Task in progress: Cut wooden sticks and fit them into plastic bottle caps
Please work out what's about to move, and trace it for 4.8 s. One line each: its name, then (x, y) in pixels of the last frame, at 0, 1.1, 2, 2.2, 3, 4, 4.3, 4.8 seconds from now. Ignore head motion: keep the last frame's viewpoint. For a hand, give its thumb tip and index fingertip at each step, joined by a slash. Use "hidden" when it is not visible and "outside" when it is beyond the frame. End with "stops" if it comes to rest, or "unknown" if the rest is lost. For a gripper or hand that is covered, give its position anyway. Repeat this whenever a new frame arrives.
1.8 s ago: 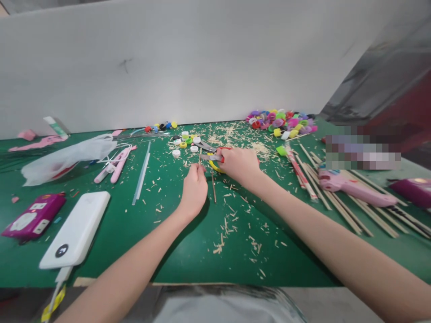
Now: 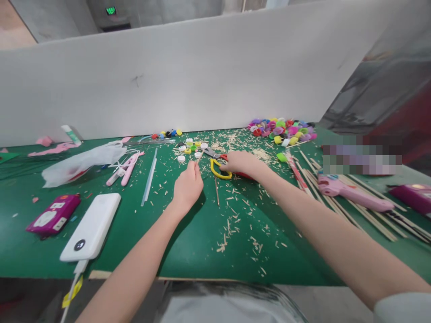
red and yellow handled scissors: (218, 162) hidden (230, 176) (231, 177) (232, 178) (233, 180) (237, 177) (235, 181)
red utility knife: (244, 174) (265, 180) stops
thin wooden stick: (199, 159) (192, 158) (203, 161) (204, 161) (203, 160) (207, 176) stops
left hand: (196, 166)/(199, 170) (192, 162)/(195, 165) (201, 167)/(205, 169) (202, 168)/(206, 170) (204, 164)/(203, 174) (201, 185)/(208, 189) (201, 182)/(206, 179) (208, 176)/(209, 189)

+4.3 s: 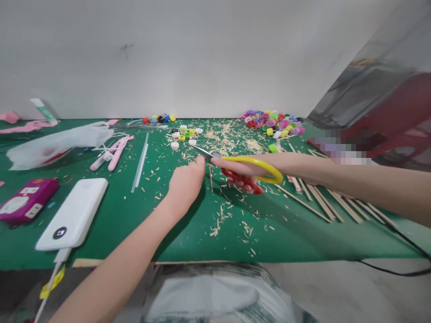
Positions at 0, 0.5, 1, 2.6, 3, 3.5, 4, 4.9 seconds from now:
red and yellow handled scissors: (232, 163) (231, 167) (235, 157) (229, 143) stops
thin wooden stick: (204, 159) (204, 162) (207, 157) (180, 165) stops
white bottle cap: (174, 145) (174, 145) (174, 145) (174, 145) (176, 143) (184, 145) (203, 149) (208, 147)
left hand: (195, 168)/(199, 166) (203, 163)/(203, 176) (209, 153)/(204, 165) (174, 150)/(166, 149) (177, 145)/(172, 143) (183, 150)/(184, 143) (199, 155)/(203, 147) (208, 152)/(207, 144)

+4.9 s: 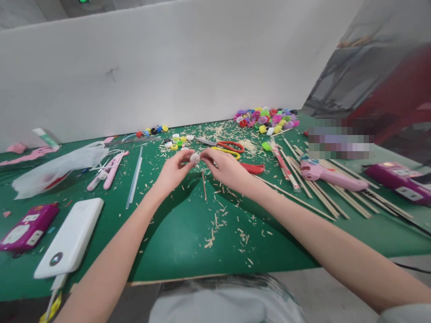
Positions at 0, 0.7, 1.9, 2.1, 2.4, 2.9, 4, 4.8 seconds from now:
white bottle cap: (195, 158) (195, 157) (190, 160) (190, 161) (191, 163) hidden (200, 167) (200, 167)
left hand: (197, 161)/(196, 153) (196, 157)/(197, 152) (184, 149)/(190, 167) (185, 151)/(191, 164) (186, 155)/(192, 166) (189, 157)/(194, 169) (201, 172)/(202, 165) (200, 172)/(202, 163)
right hand: (204, 159)/(200, 161) (203, 158)/(199, 160) (195, 162)/(196, 168) (197, 164)/(201, 172) (195, 168)/(201, 175) (195, 170)/(199, 176) (202, 167)/(201, 175) (203, 167)/(204, 174)

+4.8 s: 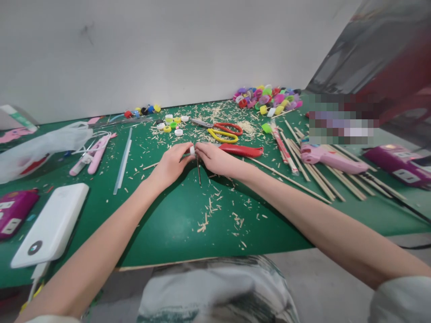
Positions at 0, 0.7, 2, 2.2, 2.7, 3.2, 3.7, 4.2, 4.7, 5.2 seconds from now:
short pointed wooden stick: (199, 171) (199, 171) (199, 171) (199, 171) (199, 171) (199, 171) (199, 171) (206, 155) (208, 149) (199, 158)
white bottle cap: (193, 151) (190, 147) (264, 87) (256, 80) (254, 83) stops
white bottle cap: (178, 133) (178, 133) (178, 133) (178, 133) (176, 135) (180, 138) (183, 150) (185, 153) (198, 167) (199, 168)
left hand: (192, 156)/(194, 146) (189, 152)/(191, 142) (182, 148)/(181, 141) (179, 145)/(178, 140) (176, 149)/(177, 149) (183, 148)/(176, 134) (182, 153)/(183, 146) (187, 157)/(185, 153) (202, 174)/(198, 167) (202, 174)/(198, 168)
right hand: (195, 151)/(197, 158) (193, 146)/(198, 154) (259, 85)/(261, 93) (255, 74)/(249, 85) (174, 138)/(173, 135) (176, 135)/(176, 140) (189, 159)/(200, 162) (202, 143)/(203, 145) (207, 124)/(217, 133) (200, 136)/(210, 142)

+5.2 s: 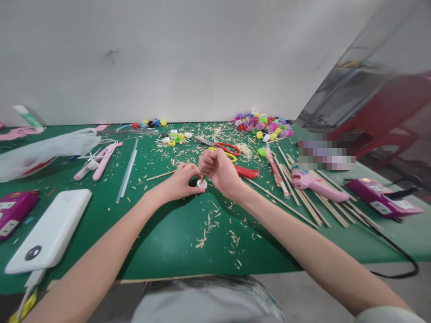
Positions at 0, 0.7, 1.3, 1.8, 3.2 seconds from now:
left hand: (204, 189)/(201, 183) (204, 189)/(202, 185) (226, 186)/(206, 156) (221, 185)/(205, 154) (198, 160)/(200, 162)
right hand: (207, 155)/(215, 162) (202, 149)/(207, 164) (220, 140)/(217, 156) (212, 140)/(204, 161) (210, 152)/(213, 160)

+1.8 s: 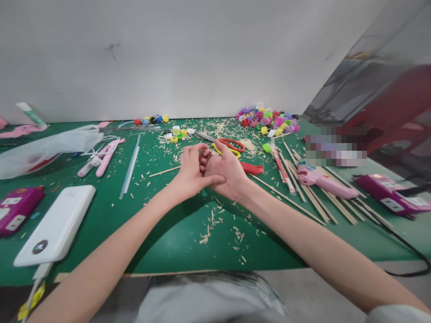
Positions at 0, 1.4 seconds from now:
left hand: (225, 180)/(209, 150) (201, 156)/(203, 158)
right hand: (216, 134)/(207, 156) (213, 147)/(217, 156)

